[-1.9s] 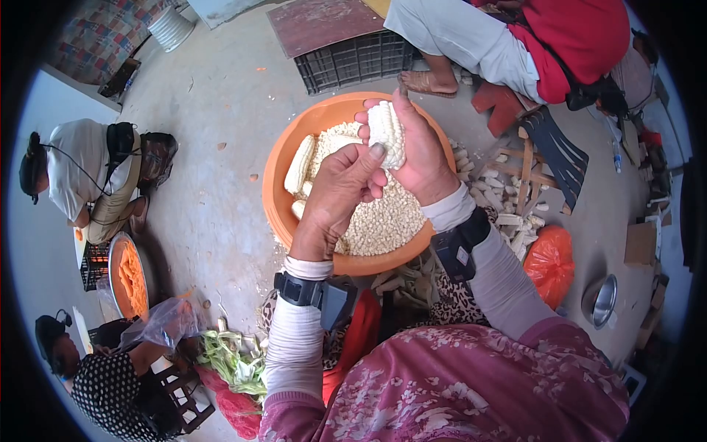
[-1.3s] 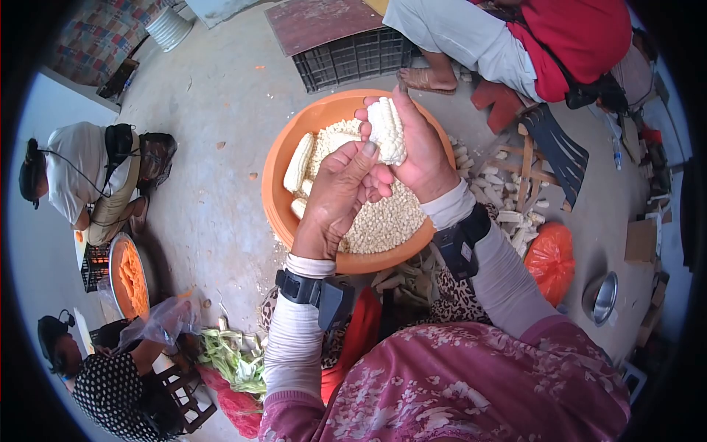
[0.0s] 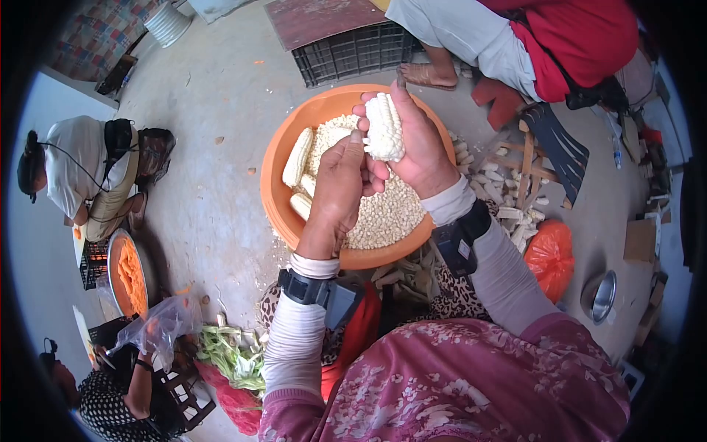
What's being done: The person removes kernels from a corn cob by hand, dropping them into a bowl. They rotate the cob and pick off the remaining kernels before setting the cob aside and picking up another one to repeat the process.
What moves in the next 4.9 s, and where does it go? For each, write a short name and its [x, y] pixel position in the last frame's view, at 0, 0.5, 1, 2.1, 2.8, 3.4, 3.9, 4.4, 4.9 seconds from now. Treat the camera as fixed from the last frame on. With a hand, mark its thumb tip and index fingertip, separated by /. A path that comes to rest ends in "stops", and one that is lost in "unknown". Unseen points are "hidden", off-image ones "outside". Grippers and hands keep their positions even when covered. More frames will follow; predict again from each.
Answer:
left hand: [354, 131]/[379, 147] [378, 136]/[387, 150] [351, 122]/[383, 145] [369, 124]/[384, 144] [368, 125]/[389, 153] [358, 124]/[386, 145] [365, 125]/[385, 149] [341, 126]/[373, 138] [373, 124]/[387, 149]

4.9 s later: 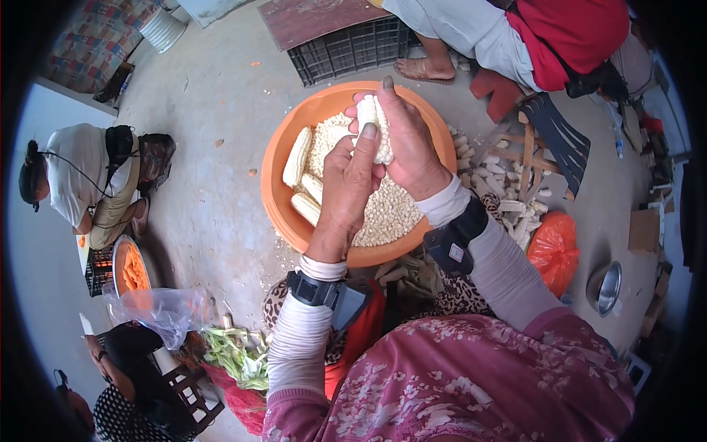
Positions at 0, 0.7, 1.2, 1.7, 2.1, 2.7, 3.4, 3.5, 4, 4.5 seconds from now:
short white corn cob: [374, 129] [382, 123] [386, 122] [389, 119] [391, 117] [379, 125] [378, 129] stops
left hand: [366, 123]/[382, 147] [362, 127]/[384, 150] [380, 138]/[388, 146] [378, 142]/[389, 138] [379, 146]/[391, 137] [368, 130]/[385, 155] [343, 133]/[362, 140] [342, 127]/[366, 139] [369, 127]/[384, 150] [366, 132]/[383, 151]
right hand: [394, 82]/[359, 99] [404, 77]/[365, 95] [408, 77]/[372, 93] [413, 72]/[375, 89] [416, 73]/[377, 88] [398, 80]/[365, 96] [394, 83]/[363, 98] stops

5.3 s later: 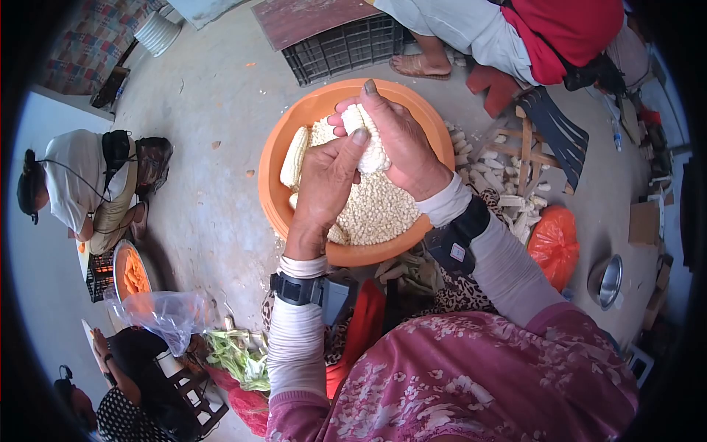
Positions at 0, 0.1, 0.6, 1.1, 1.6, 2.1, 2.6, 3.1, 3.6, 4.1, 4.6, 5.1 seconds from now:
short white corn cob: [366, 138] [368, 137] [363, 143] [366, 138] [361, 145] [371, 135] [376, 127] [383, 127] [365, 147] [370, 145] [315, 126] [327, 133]
left hand: [363, 133]/[370, 159] [365, 133]/[374, 157] [355, 126]/[368, 153] [357, 132]/[370, 152] [354, 129]/[366, 156] [343, 127]/[361, 149] [347, 144]/[358, 139] [314, 135]/[330, 125] [360, 144]/[362, 154] [379, 143]/[383, 141] [323, 120]/[329, 126] [307, 119]/[318, 150]
right hand: [375, 87]/[343, 110] [378, 85]/[345, 109] [373, 89]/[339, 114] [380, 84]/[339, 110] [369, 91]/[336, 118] [382, 80]/[345, 107] [382, 78]/[351, 95] [392, 71]/[362, 94] [356, 105]/[349, 119] [372, 89]/[346, 113] [329, 134]/[321, 120] [333, 157]/[325, 131]

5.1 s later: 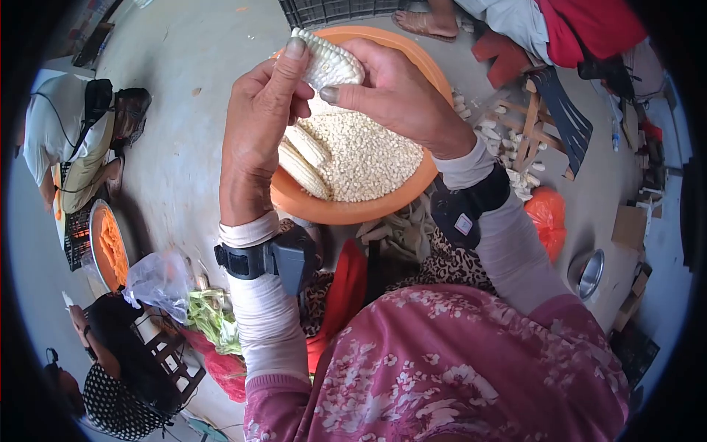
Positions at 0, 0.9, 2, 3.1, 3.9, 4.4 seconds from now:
left hand: [303, 40]/[312, 84] [310, 54]/[316, 78] [290, 40]/[305, 76] [325, 53]/[324, 69] [321, 50]/[323, 73] [323, 62]/[326, 86]

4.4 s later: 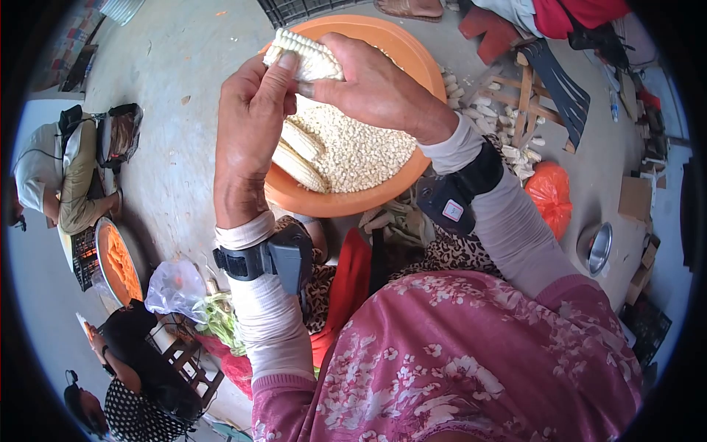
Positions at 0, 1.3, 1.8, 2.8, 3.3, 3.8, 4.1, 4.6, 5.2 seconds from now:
left hand: [292, 56]/[299, 79] [272, 47]/[291, 71] [242, 36]/[285, 78] [282, 38]/[295, 76] [285, 47]/[302, 79] [290, 57]/[303, 76] [298, 47]/[307, 65] [295, 54]/[303, 54] [312, 60]/[305, 51]
right hand: [297, 88]/[307, 57] [315, 79]/[319, 56] [313, 88]/[315, 54] [313, 94]/[315, 59] [323, 89]/[320, 51] [322, 81]/[329, 53] [321, 92]/[314, 49] [319, 87]/[319, 47] [308, 86]/[311, 47]

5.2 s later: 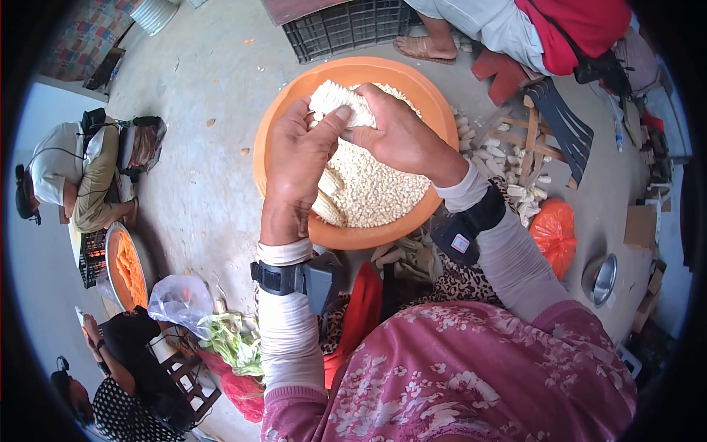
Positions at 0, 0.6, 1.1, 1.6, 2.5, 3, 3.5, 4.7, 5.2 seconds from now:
left hand: [347, 109]/[340, 99] [355, 109]/[340, 102] [341, 117]/[338, 96] [330, 116]/[334, 95] [329, 105]/[330, 95] [323, 107]/[323, 95] [341, 128]/[333, 112] [362, 116]/[343, 93] [366, 120]/[349, 91]
right hand: [340, 131]/[344, 95] [343, 135]/[348, 102] [343, 129]/[345, 96] [347, 130]/[346, 97] [342, 133]/[343, 97] [345, 130]/[345, 97] [352, 136]/[339, 104] [392, 68]/[357, 71] [397, 64]/[362, 70]

